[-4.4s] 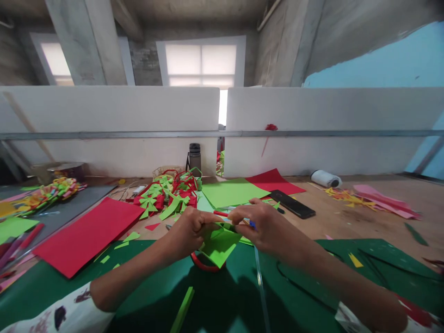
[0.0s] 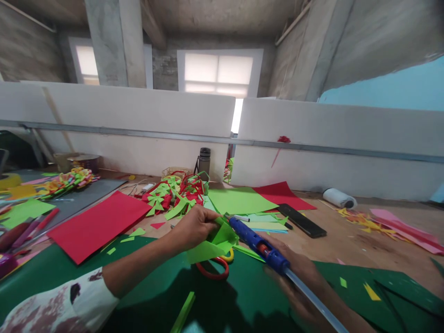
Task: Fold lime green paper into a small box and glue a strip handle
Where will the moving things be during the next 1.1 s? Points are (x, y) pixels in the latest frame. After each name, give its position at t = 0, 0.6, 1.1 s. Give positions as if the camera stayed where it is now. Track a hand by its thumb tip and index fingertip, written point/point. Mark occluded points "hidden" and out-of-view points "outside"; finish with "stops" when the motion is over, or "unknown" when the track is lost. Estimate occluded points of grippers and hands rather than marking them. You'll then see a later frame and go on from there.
lime green folded paper box: (216, 241) (209, 250) (207, 254)
left hand: (222, 231)/(232, 235) (225, 240)/(228, 237) (224, 242)/(225, 240)
right hand: (268, 259)/(257, 233) (276, 265)/(258, 233) (276, 268)/(258, 234)

